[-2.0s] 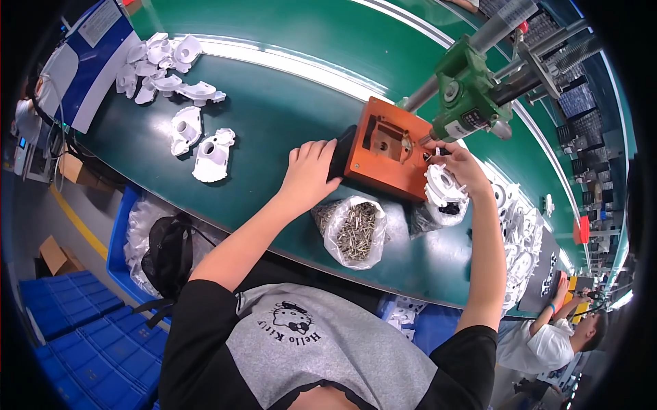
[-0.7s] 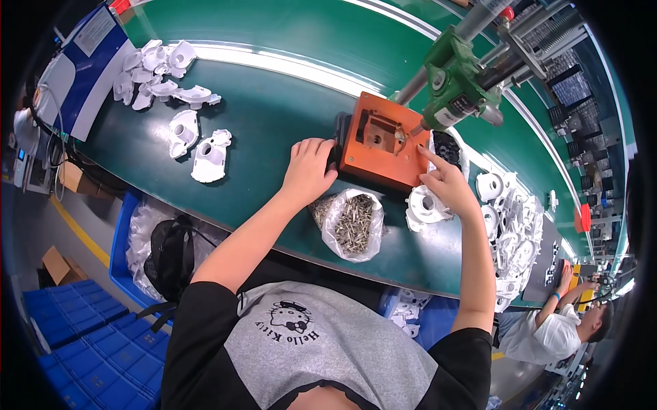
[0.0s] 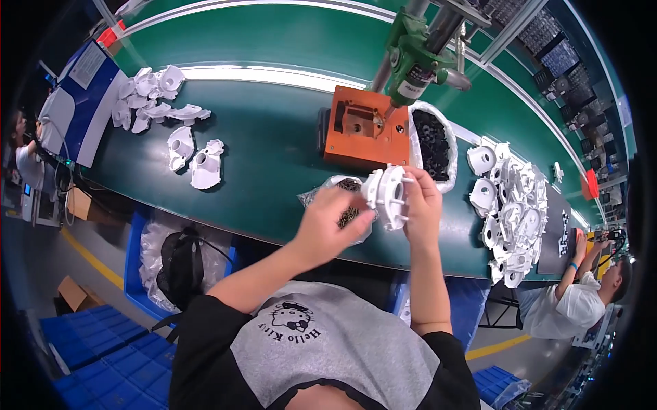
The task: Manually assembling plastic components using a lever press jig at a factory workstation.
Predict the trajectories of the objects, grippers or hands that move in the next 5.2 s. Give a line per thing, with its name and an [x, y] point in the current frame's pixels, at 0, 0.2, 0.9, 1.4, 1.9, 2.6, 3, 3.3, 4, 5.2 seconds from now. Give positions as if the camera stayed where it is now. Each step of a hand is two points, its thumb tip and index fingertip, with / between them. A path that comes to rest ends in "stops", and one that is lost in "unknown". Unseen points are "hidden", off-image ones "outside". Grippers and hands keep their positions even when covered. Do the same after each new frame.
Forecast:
white plastic housing assembly: [385, 197] [371, 200] [382, 193] [365, 114] [366, 123] [365, 121] stops
small black plastic piece: hidden hidden hidden hidden hidden hidden [426, 134] [383, 117] [375, 121] [375, 121]
left hand: [370, 218]/[360, 198] [377, 229]/[367, 214] [371, 198]/[369, 189] [356, 126]/[363, 121] [356, 135]/[359, 128] [357, 142]/[362, 131] [344, 134]/[351, 126] [352, 139]/[356, 128] stops
right hand: [406, 174]/[397, 170] [396, 186]/[389, 177] [398, 209]/[397, 196] [414, 219]/[409, 214] [407, 222]/[402, 218] [421, 128]/[428, 126] [429, 128]/[433, 128] [387, 118]/[385, 114] [378, 120]/[389, 112] [346, 202]/[349, 197]

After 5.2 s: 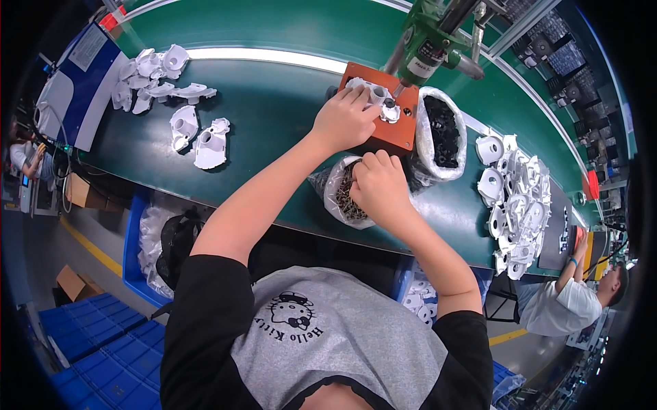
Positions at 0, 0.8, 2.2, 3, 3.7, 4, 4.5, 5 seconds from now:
white plastic housing assembly: [376, 98] [376, 98] [378, 96] [377, 93] [377, 93] [378, 94] [373, 91] [390, 92]
metal press lever with red knob: [478, 31] [478, 31] [478, 31] [478, 31] [478, 31] [478, 31] [490, 31] [543, 62]
small metal pin: hidden [383, 151] [412, 118] [394, 98] [392, 99] [393, 100] [393, 100] hidden
left hand: [367, 119]/[371, 107] [375, 121]/[371, 107] [385, 132]/[380, 104] [385, 132]/[378, 103] [385, 133]/[377, 104] [385, 132]/[376, 103] [391, 146]/[382, 114] [388, 145]/[380, 110]
right hand: [357, 183]/[360, 178] [384, 158]/[391, 154] [414, 122]/[414, 120] [396, 97]/[397, 96] [397, 108]/[397, 101] [412, 112]/[410, 103] outside [552, 28]/[545, 31]

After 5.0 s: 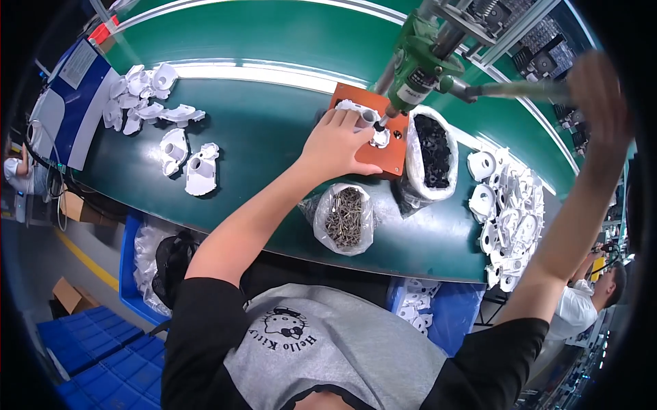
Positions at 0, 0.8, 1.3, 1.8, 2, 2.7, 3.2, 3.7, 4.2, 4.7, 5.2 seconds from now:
white plastic housing assembly: [366, 120] [373, 127] [354, 113] [329, 85] [329, 84] [326, 27] stops
white plastic housing with tube: [202, 169] [202, 169] [202, 169] [202, 169] [202, 169] [230, 159] [254, 151] [353, 246] [353, 246] [352, 214] [347, 202]
white round plastic cover: [490, 236] [490, 236] [490, 236] [490, 236] [490, 236] [494, 199] [500, 217] [504, 368] [440, 295] [438, 256] [413, 236]
metal press lever with red knob: [529, 91] [455, 44] [464, 38] stops
left hand: [369, 169]/[359, 134] [369, 158]/[354, 119] [354, 118]/[345, 92] [327, 103]/[319, 74] [322, 100]/[312, 72] [233, 130]/[220, 109] [238, 153]/[236, 140] [344, 242]/[352, 203] [341, 248]/[349, 216] [355, 241]/[339, 197] [336, 207]/[329, 173]
right hand: [539, 40]/[531, 42] [502, 60]/[474, 46] [447, 217]/[452, 201] [446, 214]/[452, 201] [447, 215]/[453, 201] [451, 220]/[466, 209] [459, 212]/[459, 210] [410, 207]/[399, 201] [386, 202]/[380, 192] [393, 194]/[380, 189] [384, 209]/[374, 202]

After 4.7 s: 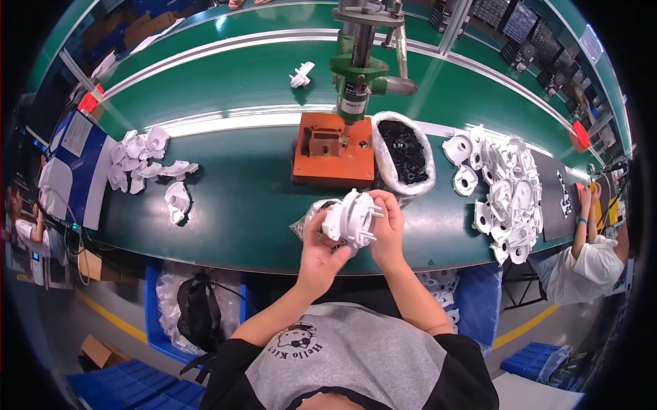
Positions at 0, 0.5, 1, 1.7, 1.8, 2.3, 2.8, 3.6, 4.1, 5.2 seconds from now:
white plastic housing with tube: [337, 220] [331, 211] [328, 141] [331, 140] [330, 140] [331, 142] [326, 141] stops
white round plastic cover: [358, 218] [348, 215] [338, 145] [344, 146] [342, 146] [341, 150] [325, 152] [316, 158] stops
small black plastic piece: hidden hidden hidden [417, 152] [416, 152] [388, 139] [344, 140] stops
left hand: [346, 245]/[326, 209] [323, 218]/[314, 190] [312, 157]/[313, 139] [321, 153]/[329, 142] [322, 154]/[330, 142] [333, 164]/[328, 155] stops
right hand: [376, 198]/[364, 196] [371, 213]/[362, 209] [416, 155]/[421, 144] [415, 150]/[419, 147] [416, 150]/[419, 149] [391, 141]/[391, 137] [349, 138]/[354, 128] [343, 212]/[338, 207] [342, 216]/[339, 212] [367, 156]/[366, 153]

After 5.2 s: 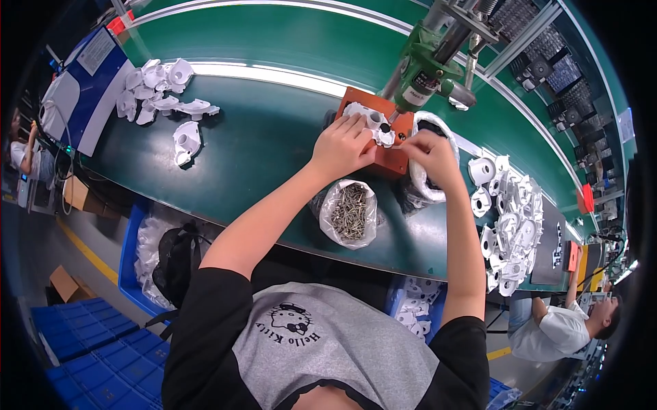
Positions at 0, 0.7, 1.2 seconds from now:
small metal pin: [396, 147] [392, 125] [391, 125]
right hand: [403, 150]/[402, 146] [398, 122]/[398, 128] [393, 124]/[397, 129]

